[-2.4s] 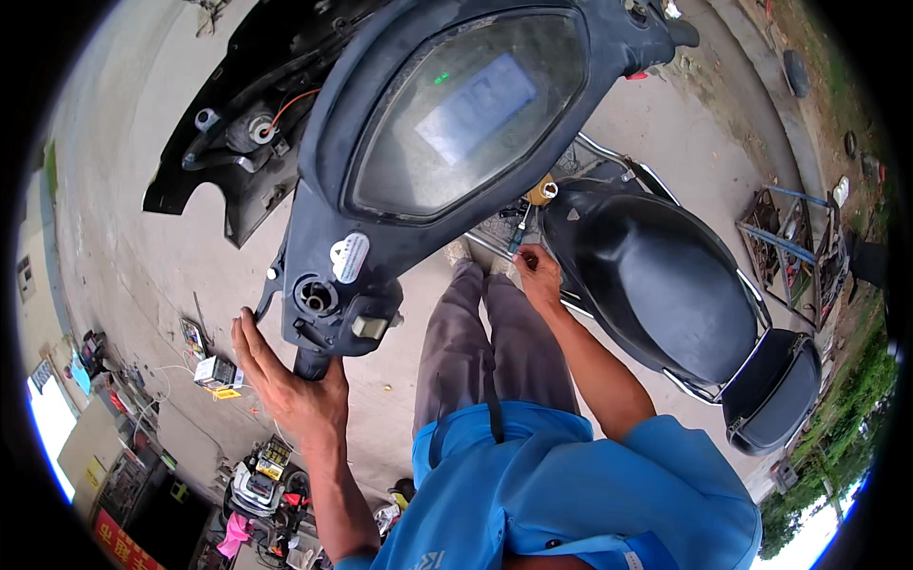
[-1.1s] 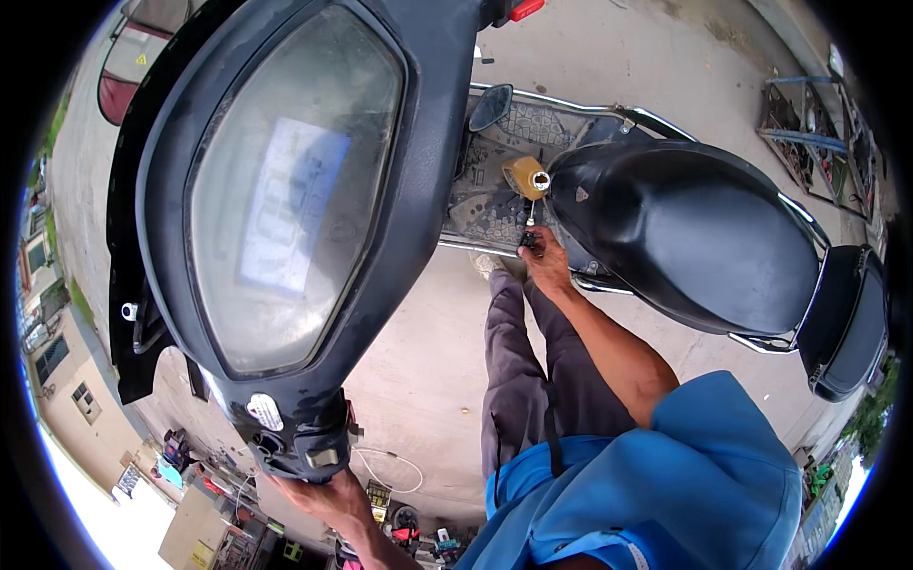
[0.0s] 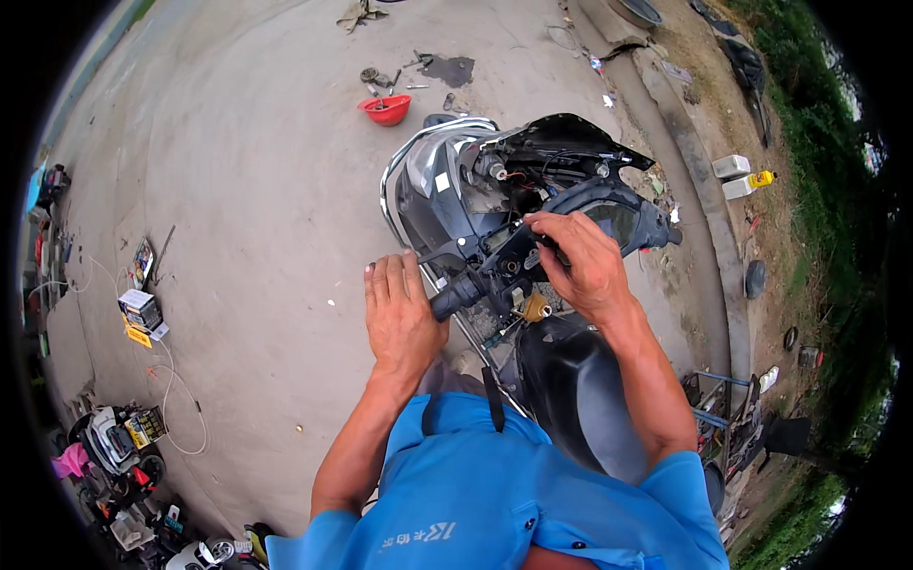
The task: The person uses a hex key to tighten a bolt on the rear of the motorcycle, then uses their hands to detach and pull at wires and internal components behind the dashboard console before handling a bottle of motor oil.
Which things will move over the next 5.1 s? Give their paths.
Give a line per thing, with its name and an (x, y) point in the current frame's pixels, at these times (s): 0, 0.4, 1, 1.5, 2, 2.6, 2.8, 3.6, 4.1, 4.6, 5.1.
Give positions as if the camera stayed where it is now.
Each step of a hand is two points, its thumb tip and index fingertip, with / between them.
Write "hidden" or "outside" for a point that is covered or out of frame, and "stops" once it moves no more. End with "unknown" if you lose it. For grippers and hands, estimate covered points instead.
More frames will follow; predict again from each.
scooter handlebar with dashboard console: (606, 228) (603, 217) (576, 246) (575, 249) (573, 253) (574, 253) (572, 254) (568, 258) (606, 226) (604, 228) (603, 219)
black brake lever: (435, 258) (451, 253) (459, 260) (452, 257) (451, 257) (450, 255) (448, 254) (456, 266) (450, 264) (445, 259) (442, 259)
left hand: (436, 300)/(406, 250) (440, 305)/(414, 255) (439, 311)/(431, 277) (444, 309)/(417, 256) (443, 311)/(415, 254) (443, 313)/(416, 250) (443, 313)/(412, 248) (441, 322)/(427, 276) (442, 319)/(423, 269) (439, 308)/(419, 266) (435, 305)/(413, 270)
right hand: (548, 249)/(541, 225) (515, 233)/(490, 208) (505, 231)/(499, 208) (510, 230)/(500, 224) (508, 236)/(504, 227) (510, 231)/(506, 221) (512, 234)/(510, 219) (510, 206)/(511, 199) (514, 198)/(518, 194) (512, 202)/(519, 199) (499, 228)/(500, 207)

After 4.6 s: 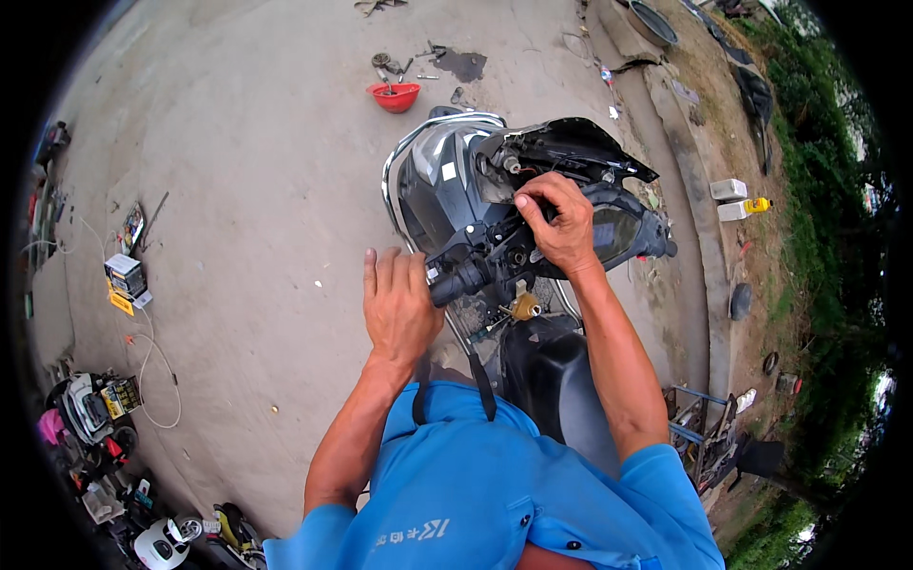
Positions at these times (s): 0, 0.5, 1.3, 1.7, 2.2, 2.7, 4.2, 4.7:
scooter handlebar with dashboard console: (606, 232) (606, 223) (607, 225) (579, 228) (591, 237) (600, 235) (590, 234) (592, 235)
black brake lever: (447, 247) (444, 246) (437, 248) (429, 243) (422, 240) (440, 275) (428, 244) (423, 248)
left hand: (436, 295)/(420, 251) (432, 292)/(414, 255) (429, 281)/(416, 252) (422, 290)/(405, 242) (363, 294)/(353, 255) (343, 268)/(346, 259) (350, 247)/(354, 240) (356, 234)/(364, 227)
right hand: (521, 196)/(528, 195) (504, 221)/(506, 201) (525, 200)/(525, 183) (469, 326)/(453, 321) (473, 267)/(417, 236) (454, 269)/(442, 274) (465, 268)/(433, 250) (475, 270)/(437, 249)

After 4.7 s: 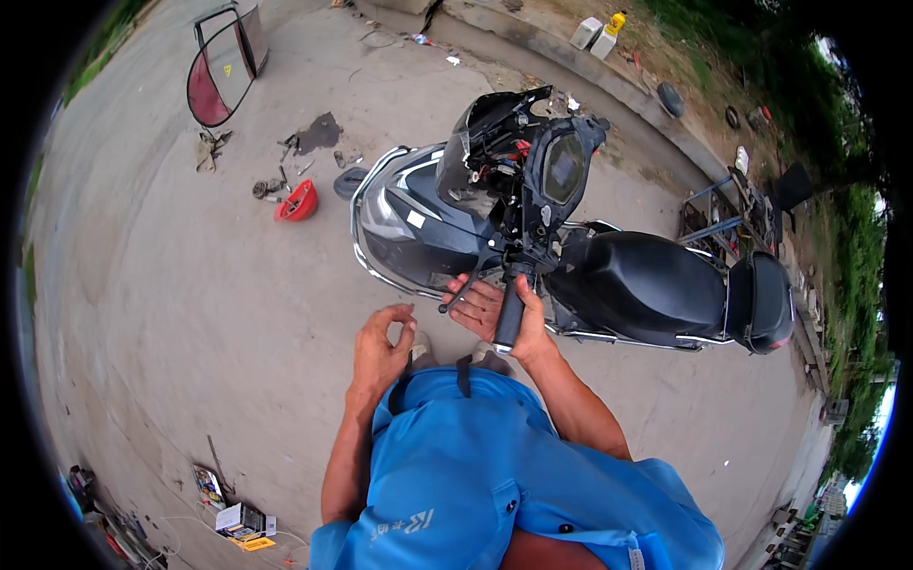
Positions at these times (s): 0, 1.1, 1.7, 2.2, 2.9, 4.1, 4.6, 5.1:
black brake lever: (464, 288) (489, 297) (463, 284) (478, 291) (473, 271) (475, 301) (462, 298) (457, 294)
left hand: (409, 324)/(408, 314) (418, 340)/(416, 327) (416, 343)/(413, 331) (418, 342)/(415, 330) (465, 276)/(465, 248) (500, 238)/(515, 176) (498, 239)/(514, 180) (499, 234)/(514, 196)

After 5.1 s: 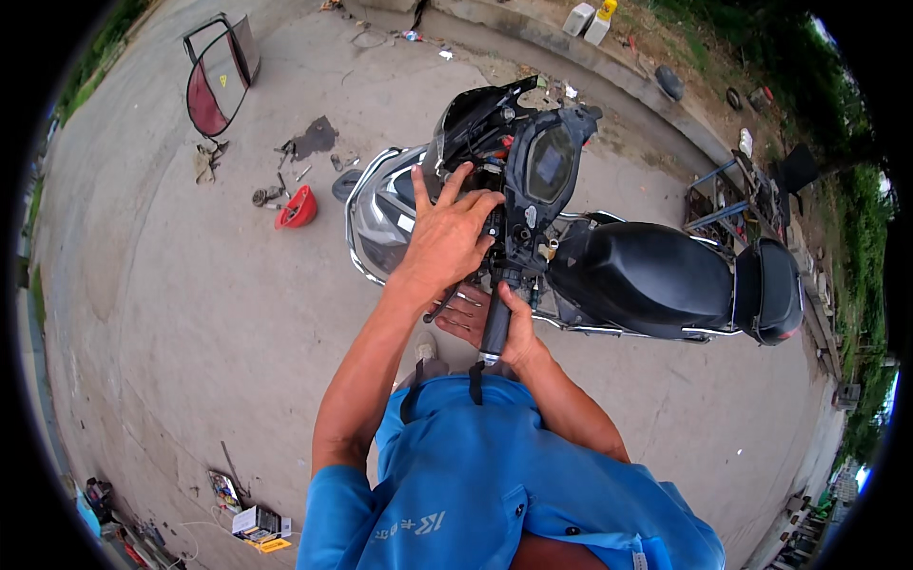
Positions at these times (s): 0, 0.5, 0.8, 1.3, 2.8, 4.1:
black brake lever: (445, 301) (452, 299) (455, 299) (466, 307) (454, 304) (440, 304)
left hand: (484, 237)/(497, 197) (478, 236)/(493, 199) (473, 235)/(490, 197) (464, 236)/(482, 195) (462, 233)/(479, 192) (482, 240)/(500, 195)
right hand: (506, 281)/(448, 285) (498, 291)/(449, 288) (493, 294)/(450, 290) (489, 298)/(458, 297) (492, 300)/(447, 293) (483, 296)/(452, 292)

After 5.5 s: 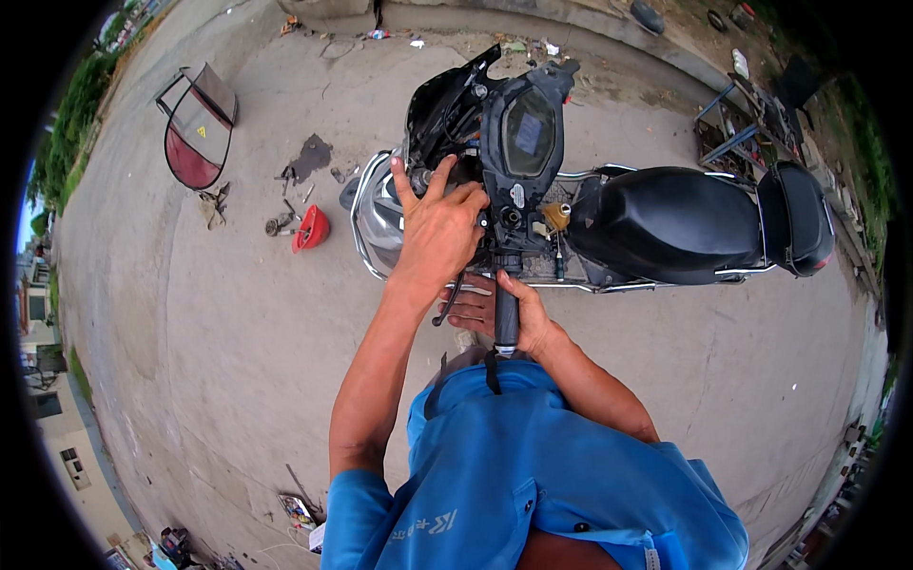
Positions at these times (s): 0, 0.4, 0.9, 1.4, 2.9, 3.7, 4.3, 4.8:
black brake lever: (452, 298) (452, 299) (453, 297) (454, 296) (470, 299) (481, 291) (456, 292) (471, 291)
left hand: (475, 228)/(482, 201) (475, 230)/(481, 205) (477, 223)/(480, 197) (473, 222)/(476, 194) (483, 226)/(485, 178) (433, 316)/(421, 286) (444, 332)/(427, 305) (457, 338)/(438, 310)

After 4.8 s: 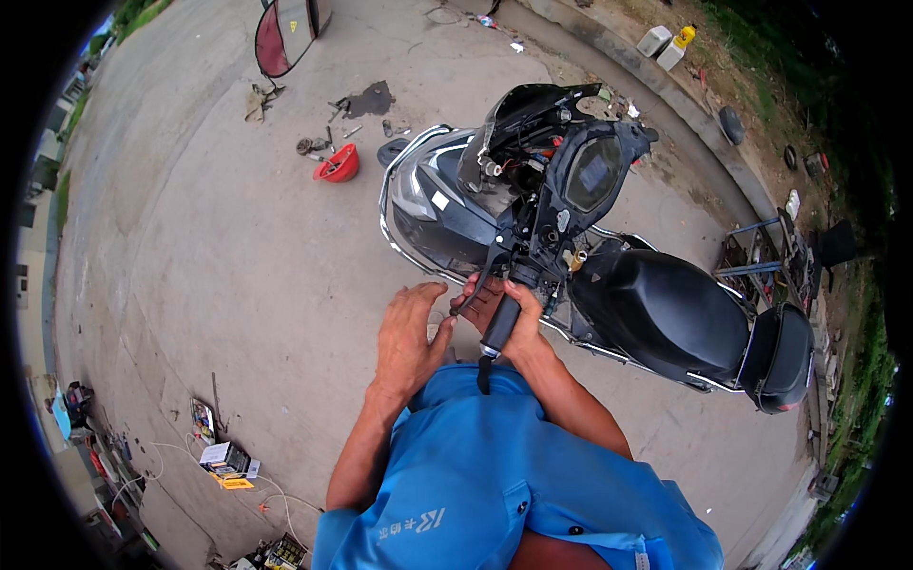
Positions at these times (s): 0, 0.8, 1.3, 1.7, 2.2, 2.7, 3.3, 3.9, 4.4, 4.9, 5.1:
black brake lever: (478, 285) (463, 279) (480, 274) (496, 260) (473, 271) (466, 263) stops
left hand: (448, 321)/(444, 287) (479, 344)/(455, 307) (492, 319)/(464, 282) (504, 301)/(468, 268) (506, 286)/(452, 271) (489, 281)/(445, 275) (466, 279)/(453, 283) (469, 280)/(437, 276) (467, 279)/(447, 276) (464, 276)/(448, 277) (464, 284)/(457, 289)
right hand: (509, 278)/(478, 279) (501, 277)/(466, 273) (506, 268)/(477, 270) (516, 266)/(493, 271) (520, 271)/(490, 287) (596, 275)/(581, 286) (619, 270)/(608, 277) (628, 271)/(620, 277) (633, 273)/(627, 278) stops

